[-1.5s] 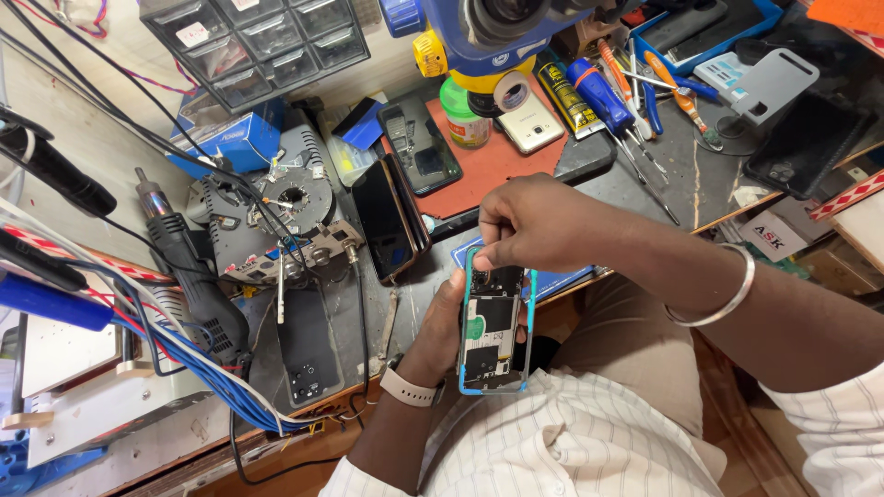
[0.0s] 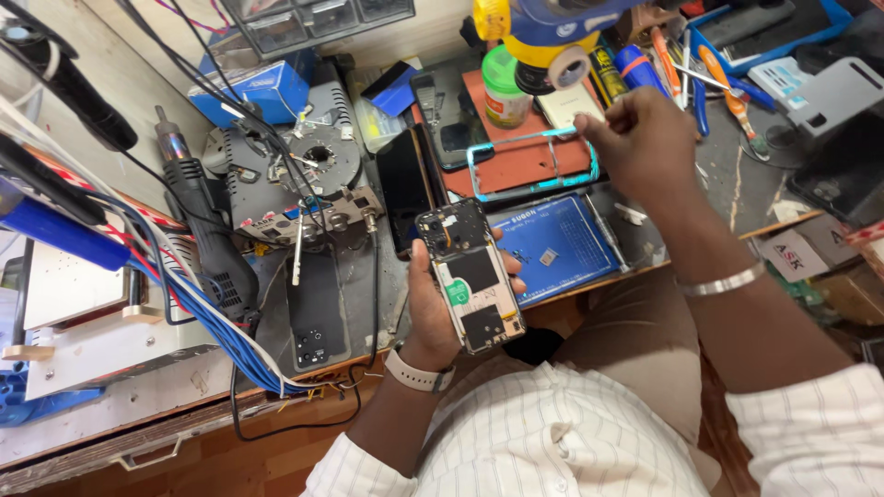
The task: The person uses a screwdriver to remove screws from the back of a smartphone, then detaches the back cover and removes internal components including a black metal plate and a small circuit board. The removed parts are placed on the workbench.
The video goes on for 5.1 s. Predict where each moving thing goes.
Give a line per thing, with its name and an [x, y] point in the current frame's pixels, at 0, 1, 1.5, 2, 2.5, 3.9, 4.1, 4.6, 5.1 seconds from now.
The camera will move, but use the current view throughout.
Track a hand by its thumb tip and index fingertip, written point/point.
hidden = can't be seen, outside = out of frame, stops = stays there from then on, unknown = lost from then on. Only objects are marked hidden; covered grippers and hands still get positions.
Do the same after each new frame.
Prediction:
opened smartphone: [470, 276] [483, 278] [481, 278] [482, 283] [487, 289] [483, 295] [483, 293] [478, 287] [464, 270]
teal phone frame: [533, 163] [539, 186] stops
silver precision screwdriver: [608, 235] [608, 235] [608, 235] [608, 235] [608, 235] [673, 203] [654, 224] [627, 253] [618, 294]
black metal plate: [485, 329] [495, 329] [492, 330] [494, 336] [495, 341] [494, 345] [493, 344] [491, 341] [486, 320]
left hand: [409, 239]/[499, 230] [432, 237]/[500, 232] [429, 239]/[500, 236] [435, 247]/[498, 244] [436, 248]/[518, 251] [428, 254]/[515, 257] [425, 252]/[513, 255] [419, 247]/[510, 250] [400, 244]/[485, 225]
right hand: [569, 121]/[604, 119] [507, 249]/[505, 239] [508, 285]/[524, 269] [511, 268]/[515, 232] [637, 268]/[649, 260] [687, 232]/[700, 227] [665, 249]/[672, 244] [655, 272]/[649, 263] [632, 306]/[627, 289]

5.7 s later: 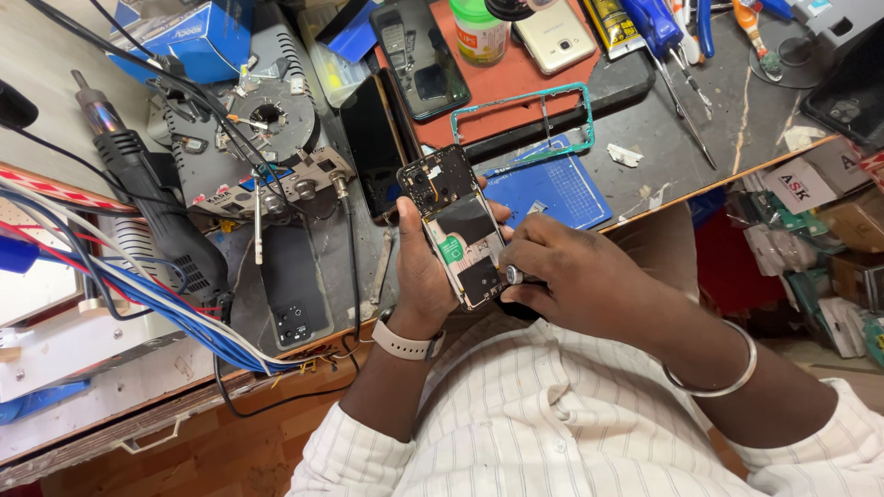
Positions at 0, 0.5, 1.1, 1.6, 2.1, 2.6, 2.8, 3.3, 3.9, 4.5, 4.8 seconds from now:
opened smartphone: [454, 226] [464, 230] [455, 225] [451, 226] [450, 227] [445, 221] [443, 220] [444, 219] [440, 213] [445, 219] [442, 223]
silver precision screwdriver: [512, 276] [501, 277] [568, 235] [600, 176] [568, 255] [609, 290] [607, 288] [503, 288] [486, 275] [603, 250] [588, 273]
black metal plate: [479, 282] [483, 288] [518, 244] [549, 208] [544, 202] stops
left hand: [393, 204]/[478, 182] [410, 204]/[488, 186] [391, 198]/[477, 180] [383, 198]/[473, 181] [383, 202]/[473, 181] [374, 194]/[463, 172] [373, 193]/[459, 171] [380, 198]/[462, 171] [377, 203]/[455, 173] [377, 201]/[458, 174] [370, 205]/[454, 176]
right hand: [508, 303]/[509, 271] [510, 304]/[518, 275] [555, 239]/[555, 226] [574, 190]/[576, 197] [542, 251]/[550, 239] [616, 263]/[571, 275] [563, 271]/[550, 272] [512, 284]/[507, 264] [519, 271]/[510, 251] [623, 227]/[592, 245] [589, 278]/[586, 265]

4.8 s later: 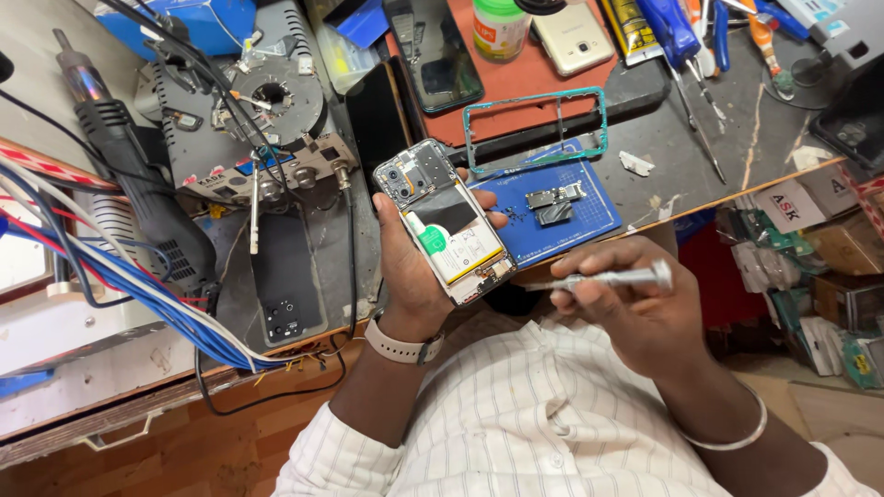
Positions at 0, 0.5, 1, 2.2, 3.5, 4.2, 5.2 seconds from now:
silver precision screwdriver: [601, 280] [579, 309] [565, 325] [560, 345] [551, 358] [559, 337] [549, 329]
right hand: [594, 285]/[591, 272] [552, 312]/[555, 287] [532, 314]/[527, 293] [528, 321]/[514, 307] [508, 322]/[510, 304] [531, 316]/[518, 296] [508, 302]/[517, 282]

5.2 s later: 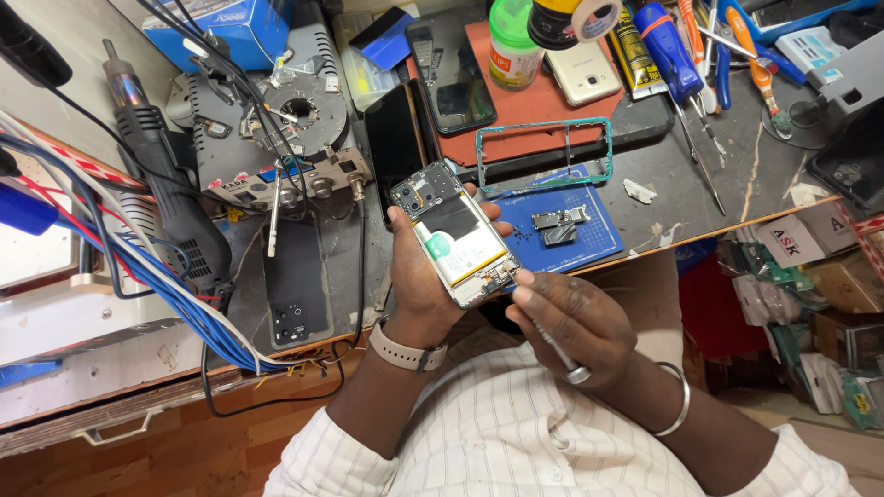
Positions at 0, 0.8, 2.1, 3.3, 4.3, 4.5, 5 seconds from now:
opened smartphone: [453, 233] [472, 236] [466, 236] [457, 241] [458, 238] stops
silver precision screwdriver: [550, 340] [558, 326] [587, 300] [676, 182] [658, 175] stops
long metal tweezers: [702, 166] [702, 166] [702, 166] [702, 166] [702, 166] [703, 155] [779, 138]
left hand: [384, 209]/[469, 189] [414, 217]/[490, 201] [401, 217]/[481, 197] [390, 222]/[473, 198] [394, 217]/[473, 194] stops
right hand: [511, 312]/[521, 292] [531, 309]/[535, 298] [532, 299]/[563, 280] [641, 199]/[692, 220] [702, 203]/[714, 208] [710, 199]/[717, 187] [751, 205]/[748, 199]

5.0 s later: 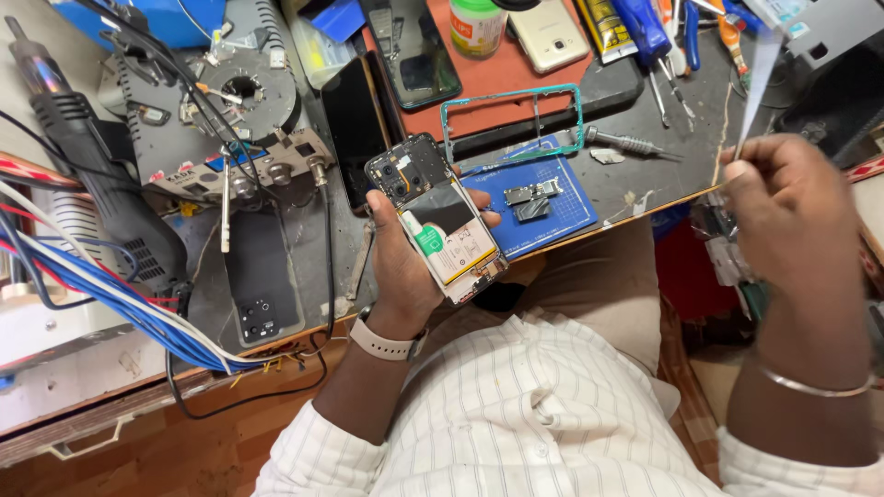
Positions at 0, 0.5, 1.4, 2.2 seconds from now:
long metal tweezers: [756, 97] [624, 264] [609, 303] [587, 335]
right hand: [725, 169]/[722, 163] [544, 291]/[535, 281] [527, 278]/[533, 264] [523, 280]/[524, 264]

